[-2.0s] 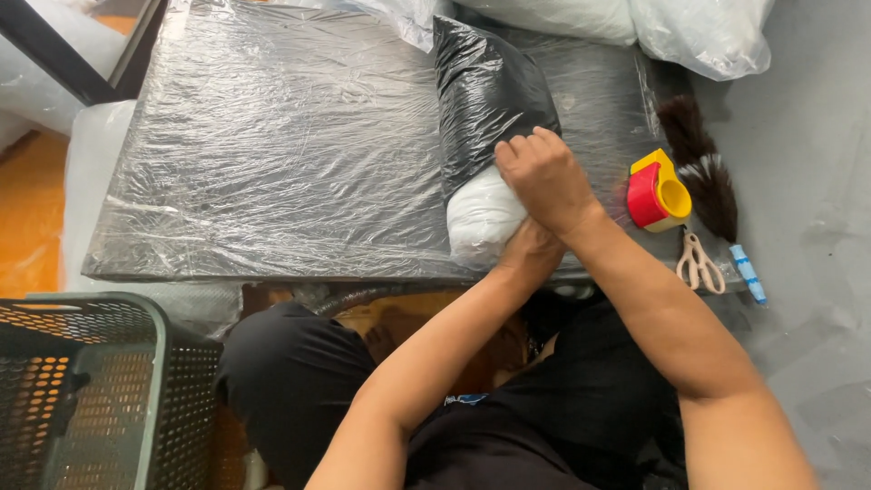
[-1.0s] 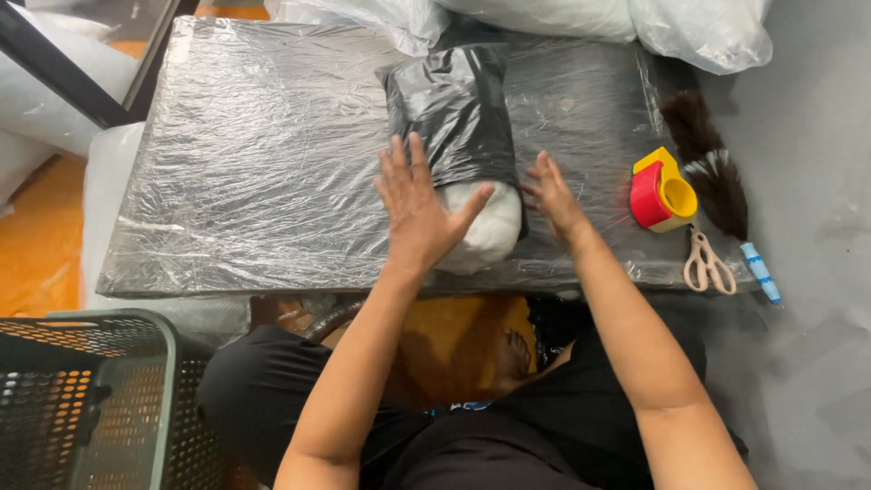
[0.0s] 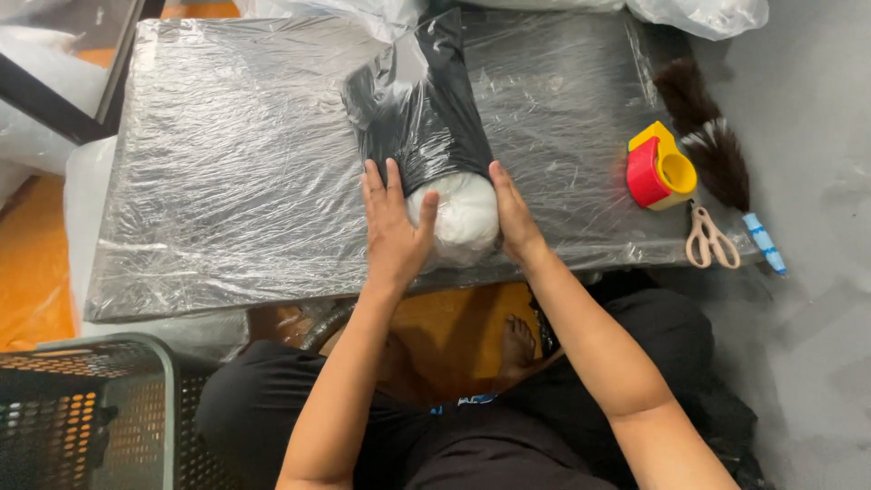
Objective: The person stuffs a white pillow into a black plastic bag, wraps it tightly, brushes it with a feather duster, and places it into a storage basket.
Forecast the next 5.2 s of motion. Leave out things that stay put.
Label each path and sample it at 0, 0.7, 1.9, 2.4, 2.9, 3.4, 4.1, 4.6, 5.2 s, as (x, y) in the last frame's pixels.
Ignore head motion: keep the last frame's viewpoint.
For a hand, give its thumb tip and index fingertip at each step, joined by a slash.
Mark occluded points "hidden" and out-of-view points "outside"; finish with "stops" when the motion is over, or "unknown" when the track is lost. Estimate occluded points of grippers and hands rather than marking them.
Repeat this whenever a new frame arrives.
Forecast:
rolled white pillow: (459, 215) (481, 189) (520, 132) (455, 88) (454, 83) (498, 84) (509, 78) (516, 73) (516, 73)
black plastic bag: (422, 112) (413, 104) (408, 217) (351, 182) (372, 194) (429, 199) (482, 228) stops
black plastic bag: hidden hidden hidden hidden (699, 365) outside (560, 180) (530, 138) (480, 104)
left hand: (438, 195)/(390, 161) (476, 224)/(424, 162) (513, 178)/(477, 125) (443, 96)/(420, 98) (451, 104)/(391, 82) (516, 136)/(458, 52) (483, 133)/(497, 143) (424, 149)/(452, 151) (440, 130)/(449, 167)
right hand: (495, 163)/(482, 154) (535, 192)/(501, 178) (770, 405)/(771, 409) (653, 375)/(623, 385) (775, 379)/(763, 368) outside (707, 194)/(692, 177) (674, 145)/(668, 144) (546, 174)/(560, 144)

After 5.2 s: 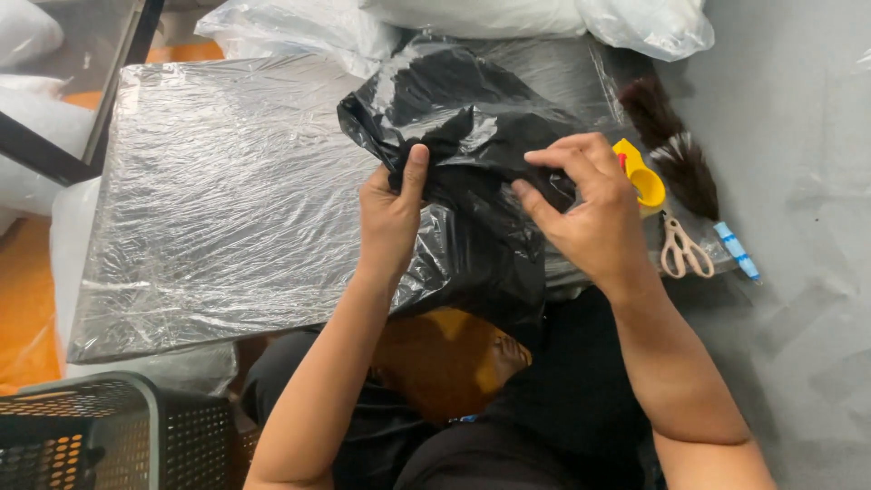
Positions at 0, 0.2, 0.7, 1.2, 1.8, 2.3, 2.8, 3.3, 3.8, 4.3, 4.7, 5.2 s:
black plastic bag: (456, 129) (464, 132) (488, 97) (497, 34) (496, 34) (494, 45) (475, 53) (456, 65) (459, 54) (467, 44) (471, 35) (482, 34)
left hand: (420, 155)/(432, 188) (423, 157)/(427, 185) (397, 105)/(378, 59) (421, 6)/(405, 25) (439, 96)/(433, 91) (437, 130)/(431, 125) (430, 123)/(425, 126) (420, 132)/(416, 127) (442, 100)/(430, 96) (456, 82)/(447, 80) (460, 76)/(443, 79) (447, 114)/(437, 111)
right hand: (521, 191)/(531, 162) (543, 155)/(540, 140) (552, 96)/(565, 84) (589, 48)/(594, 44) (555, 99)/(568, 87) (545, 146)/(555, 127) (545, 135)/(551, 121) (533, 135)/(538, 148) (534, 123)/(541, 118) (533, 113)/(539, 109) (526, 89)/(532, 89) (529, 131)/(531, 119)

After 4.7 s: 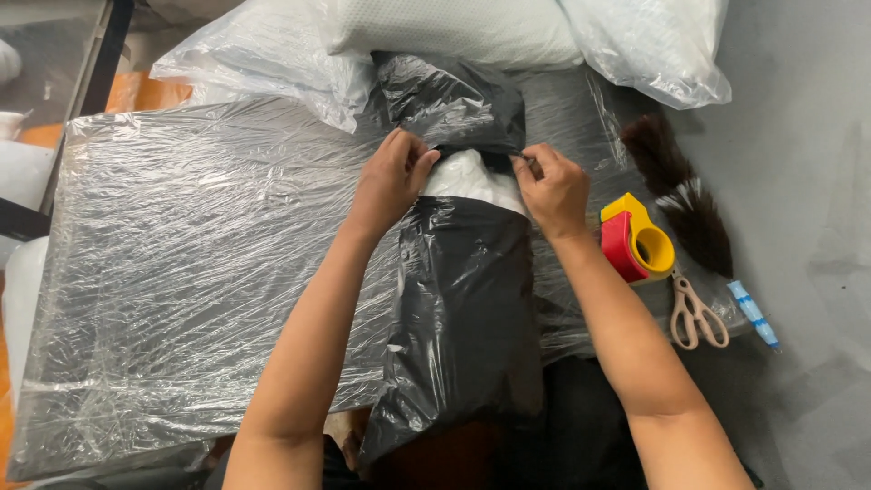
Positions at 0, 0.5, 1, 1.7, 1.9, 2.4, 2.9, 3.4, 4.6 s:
black plastic bag: (449, 106) (461, 108) (455, 117) (427, 147) (427, 152) (421, 152) (427, 150) (434, 151) (440, 146)
left hand: (438, 157)/(419, 159) (425, 206)/(414, 203) (394, 216)/(399, 214) (375, 248)/(380, 252) (380, 251)/(372, 247) (386, 232)/(384, 222) (388, 239)/(392, 231) (397, 236)/(399, 235) (392, 243)/(396, 236)
right hand: (515, 159)/(522, 158) (521, 206)/(523, 195) (533, 209)/(526, 210) (519, 226)/(518, 219) (512, 228)/(514, 212) (499, 223)/(494, 211) (498, 226)/(487, 218) (493, 218)/(487, 214) (448, 237)/(457, 223)

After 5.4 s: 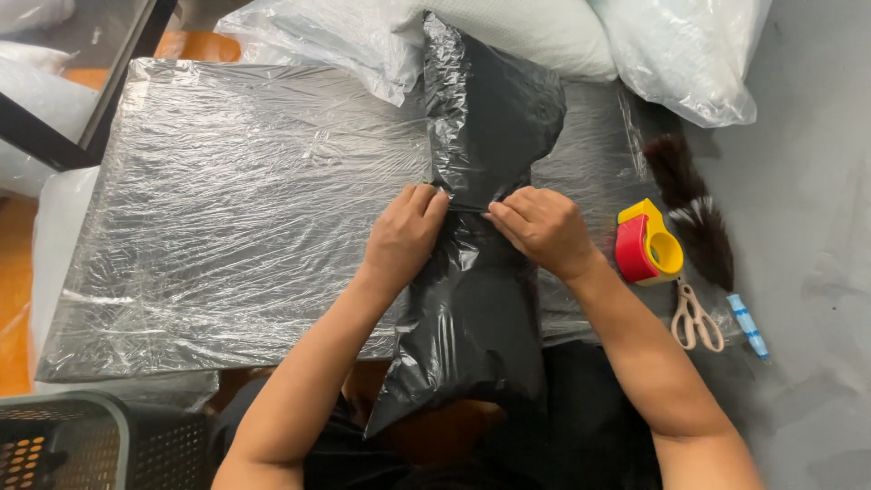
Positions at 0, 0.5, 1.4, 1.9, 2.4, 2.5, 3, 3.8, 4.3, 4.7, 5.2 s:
black plastic bag: (468, 316) (453, 317) (373, 314) (351, 313) (347, 310) (341, 312) (316, 312) (399, 298) (390, 305) stops
black plastic bag: (487, 120) (460, 125) (366, 120) (347, 109) (335, 105) (331, 107) (305, 118) (337, 141) (329, 142) (322, 146) (318, 150)
left hand: (440, 206)/(441, 207) (410, 228)/(409, 224) (355, 201)/(347, 164) (375, 185)/(372, 176) (368, 178)/(365, 179) (368, 177)/(361, 179) (312, 176)/(315, 179) (324, 213)/(320, 210) (350, 198)/(345, 184) (340, 193)/(337, 200) (341, 211)/(341, 224)
right hand: (492, 206)/(497, 208) (522, 219)/(538, 196) (410, 216)/(400, 192) (389, 222)/(380, 203) (390, 207)/(380, 195) (384, 212)/(371, 196) (388, 197)/(405, 162) (388, 185)/(436, 157) (382, 215)/(380, 194) (379, 218)/(375, 203) (405, 198)/(401, 177)

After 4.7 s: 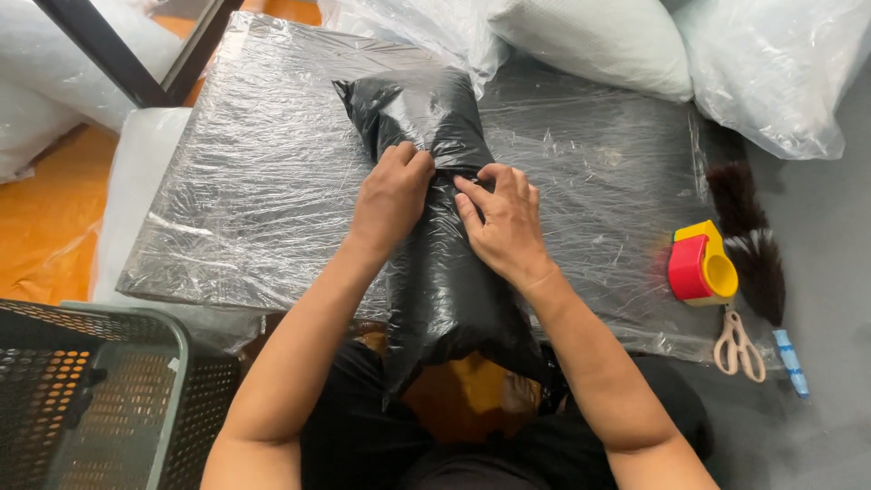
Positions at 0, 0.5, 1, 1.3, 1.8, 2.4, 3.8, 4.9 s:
black plastic bag: (452, 286) (454, 288) (457, 289) (456, 292) (457, 293) (459, 294) (464, 306) (470, 280)
black plastic bag: (422, 120) (419, 123) (427, 125) (439, 124) (436, 128) (436, 131) (433, 135) (550, 106)
left hand: (428, 168)/(425, 173) (430, 184)/(427, 196) (431, 190)/(429, 197) (428, 188)/(428, 194) (396, 200)/(395, 182) (394, 215)/(393, 208) (399, 238)/(405, 231) (469, 265)/(418, 152)
right hand: (459, 198)/(456, 184) (486, 184)/(487, 163) (486, 187)/(488, 187) (492, 202)/(498, 202) (492, 212)/(488, 205) (494, 221)/(494, 193) (501, 222)/(507, 223) (530, 269)/(567, 186)

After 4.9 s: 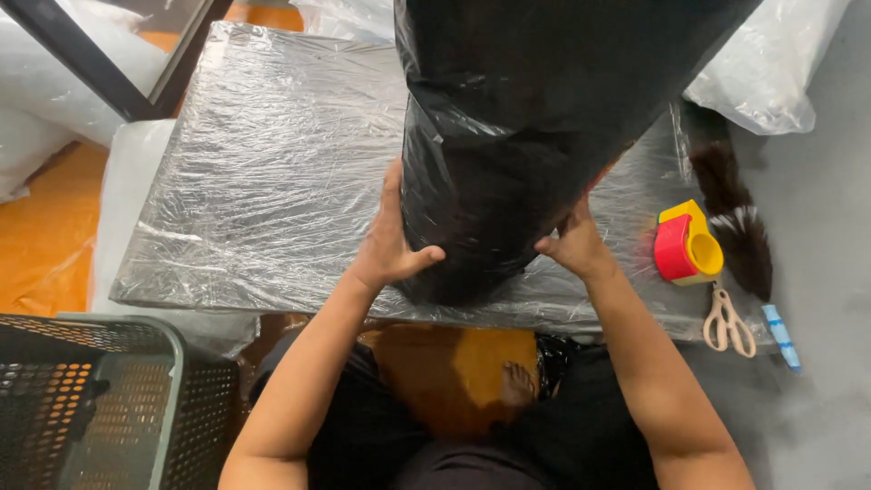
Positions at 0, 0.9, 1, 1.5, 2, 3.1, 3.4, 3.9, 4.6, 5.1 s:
black plastic bag: (463, 272) (462, 293) (465, 298) (460, 300) (459, 304) (463, 291) (465, 296) (469, 302) (476, 274) (488, 278)
black plastic bag: (531, 95) (530, 110) (510, 109) (507, 107) (510, 129) (498, 117) (489, 133) (494, 152) (464, 110) (484, 153)
left hand: (458, 257)/(403, 148) (439, 285)/(403, 182) (439, 293)/(405, 188) (459, 282)/(390, 152) (454, 301)/(391, 174) (461, 266)/(381, 143) (459, 274)/(388, 159) (462, 285)/(404, 178) (446, 187)/(415, 164) (473, 206)/(460, 174)
right hand: (522, 259)/(555, 175) (525, 280)/(520, 228) (527, 283)/(524, 212) (519, 286)/(521, 220) (510, 284)/(519, 244) (522, 258)/(517, 206) (519, 269)/(512, 211) (520, 278)/(516, 228) (507, 182)/(521, 162) (537, 192)/(541, 190)

